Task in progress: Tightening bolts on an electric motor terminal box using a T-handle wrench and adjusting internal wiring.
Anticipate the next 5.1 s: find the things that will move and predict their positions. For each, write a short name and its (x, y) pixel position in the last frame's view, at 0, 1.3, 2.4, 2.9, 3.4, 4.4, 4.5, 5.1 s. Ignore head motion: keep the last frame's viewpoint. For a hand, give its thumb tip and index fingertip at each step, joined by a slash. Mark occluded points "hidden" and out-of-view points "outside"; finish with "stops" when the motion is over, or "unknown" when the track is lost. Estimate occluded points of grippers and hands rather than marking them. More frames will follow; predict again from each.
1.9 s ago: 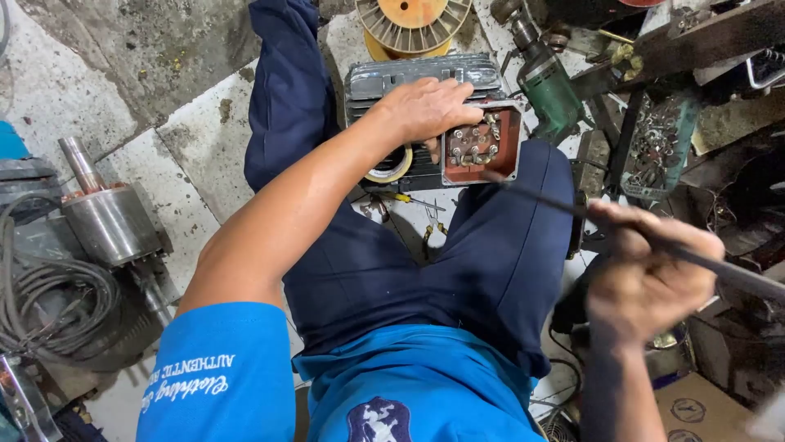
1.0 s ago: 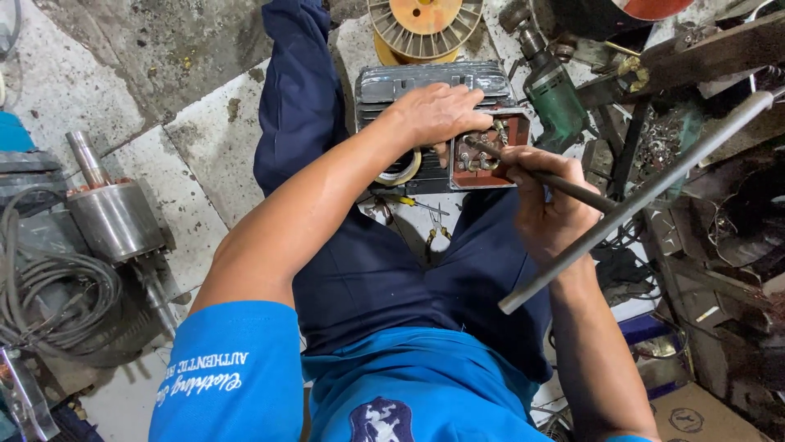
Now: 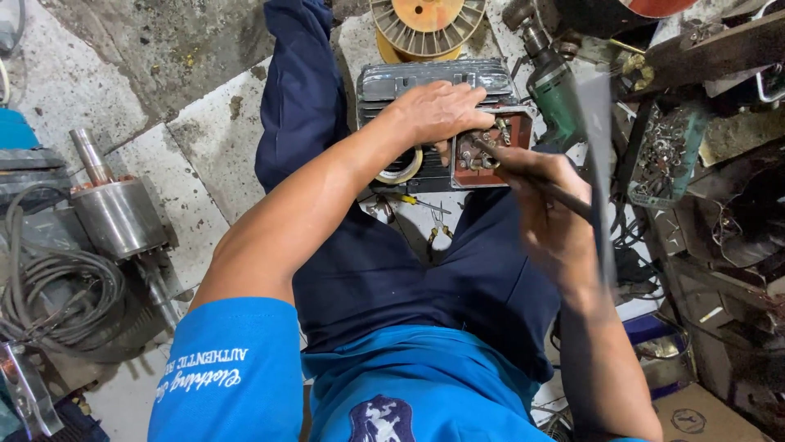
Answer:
metal T-handle socket wrench: (568, 200) (561, 199) (552, 205) (559, 205) (563, 202) (551, 220) (551, 220) (543, 223)
left hand: (469, 123)/(478, 121) (468, 122)/(475, 122) (465, 112)/(480, 128) (465, 107)/(480, 129) (467, 105)/(479, 126) (442, 157)/(481, 122) (438, 159)/(486, 128) (438, 165)/(472, 129)
right hand: (513, 174)/(505, 155) (501, 174)/(519, 163) (498, 179)/(525, 183) (509, 180)/(534, 182) (520, 177)/(539, 174) (513, 202)/(526, 191) (513, 204)/(526, 190) (523, 214)/(561, 226)

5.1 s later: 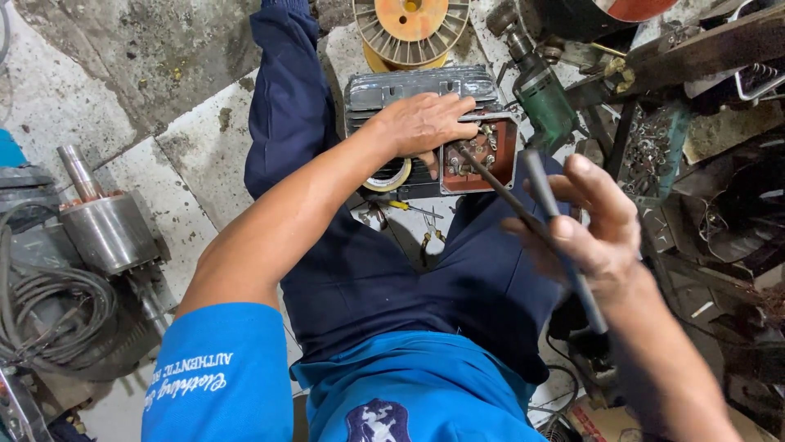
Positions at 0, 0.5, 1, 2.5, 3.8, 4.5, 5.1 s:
metal T-handle socket wrench: (535, 223) (538, 206) (531, 208) (540, 181) (531, 167) (632, 255) (528, 310)
left hand: (431, 169)/(462, 133) (427, 173)/(465, 129) (430, 173)/(470, 132) (429, 174)/(465, 133) (447, 138)/(457, 130) (425, 164)/(463, 129) (432, 186)/(450, 130)
right hand: (515, 215)/(552, 226) (599, 163)/(574, 180) (553, 208)/(563, 193) (531, 158)/(589, 187) (521, 152)/(556, 151) (706, 228)/(704, 260) (561, 290)/(564, 304)

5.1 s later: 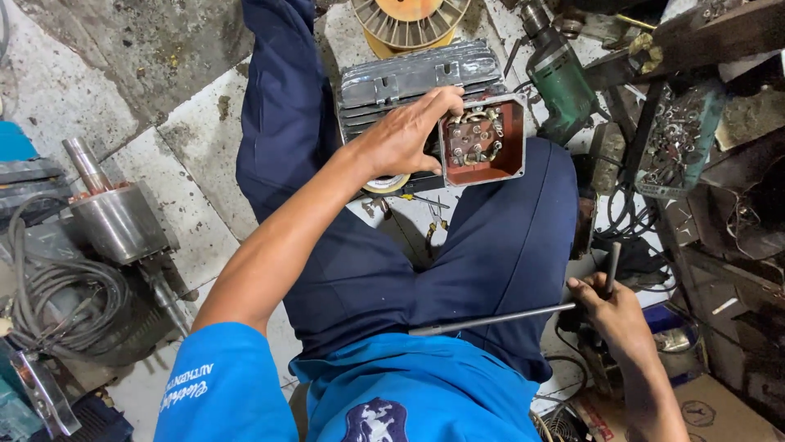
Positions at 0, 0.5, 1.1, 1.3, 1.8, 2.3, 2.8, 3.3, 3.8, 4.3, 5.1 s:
metal T-handle socket wrench: (534, 313) (520, 334) (506, 339) stops
left hand: (435, 175)/(453, 115) (465, 180)/(451, 120) (469, 176)/(453, 120) (469, 176)/(457, 116) (467, 177)/(458, 118) (465, 173)/(459, 120) (475, 159)/(463, 118) (478, 162)/(470, 116) (480, 151)/(469, 118) (470, 146)/(467, 118) (468, 144)/(460, 131)
right hand: (575, 283)/(578, 299) (557, 323)/(564, 339) (563, 324)/(561, 314) (576, 321)/(574, 298) (579, 235)/(593, 218) (493, 131)/(509, 119) (510, 128)/(503, 115) (498, 138)/(489, 125) (493, 141)/(484, 134) (506, 133)/(510, 104) (498, 137)/(504, 134)

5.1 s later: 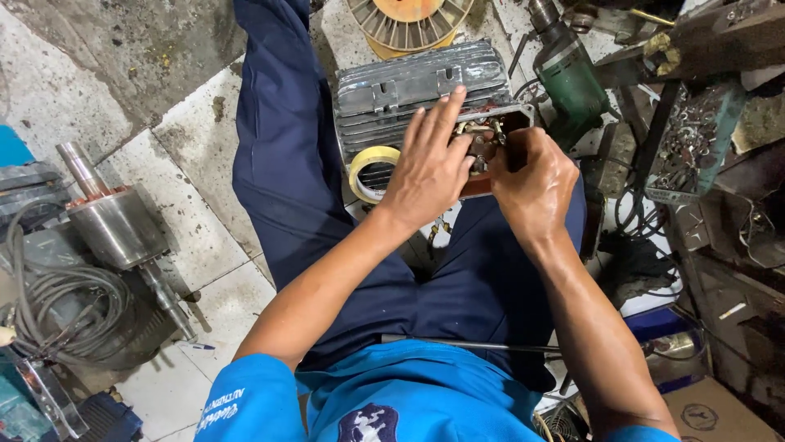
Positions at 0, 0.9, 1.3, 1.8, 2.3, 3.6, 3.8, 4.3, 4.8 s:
left hand: (473, 155)/(465, 141) (464, 147)/(474, 129) (453, 148)/(482, 130) (464, 155)/(466, 134) (456, 143)/(469, 145) (467, 144)/(476, 132) (471, 145)/(466, 156) (464, 140)/(474, 136) (459, 148)/(468, 135)
right hand: (505, 151)/(511, 148) (505, 156)/(503, 135) (504, 154)/(511, 139) (505, 144)/(512, 132) (497, 156)/(504, 146) (512, 147)/(511, 134) (514, 146)/(516, 129) (487, 140)/(500, 119) (472, 146)/(476, 137)

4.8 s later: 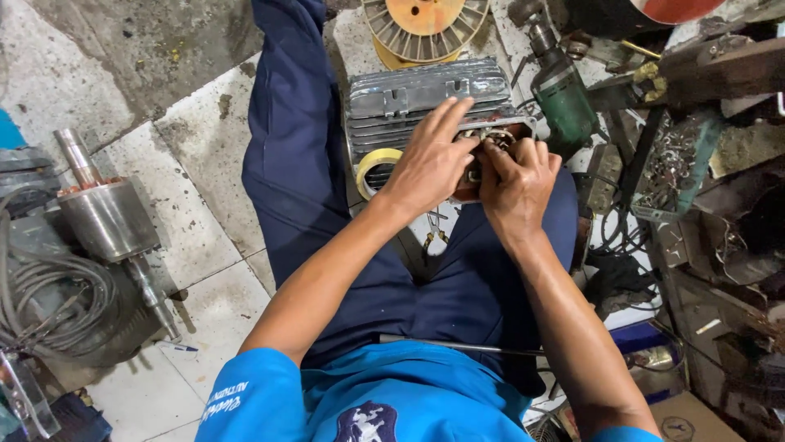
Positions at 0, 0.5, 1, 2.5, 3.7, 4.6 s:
right hand: (478, 152)/(483, 143) (500, 156)/(504, 133) (502, 151)/(501, 139) (499, 172)/(502, 138) (497, 156)/(490, 150) (500, 154)/(505, 154)

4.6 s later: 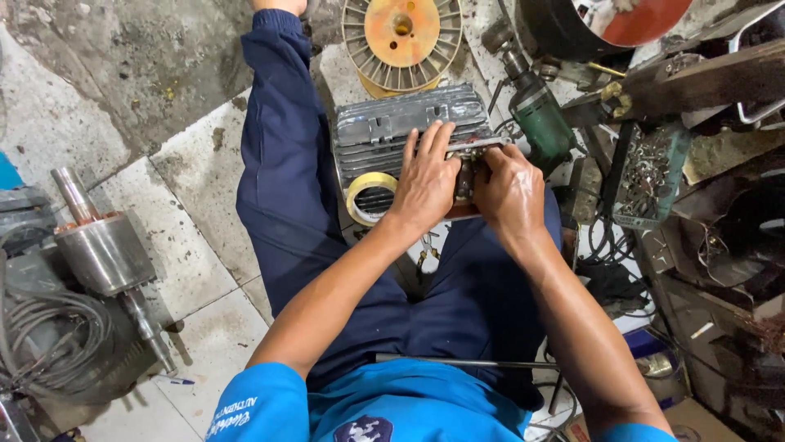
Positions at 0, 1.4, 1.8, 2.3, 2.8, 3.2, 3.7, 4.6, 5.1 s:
left hand: (453, 166)/(455, 159) (450, 175)/(458, 166) (450, 176)/(461, 167) (447, 175)/(456, 177) stops

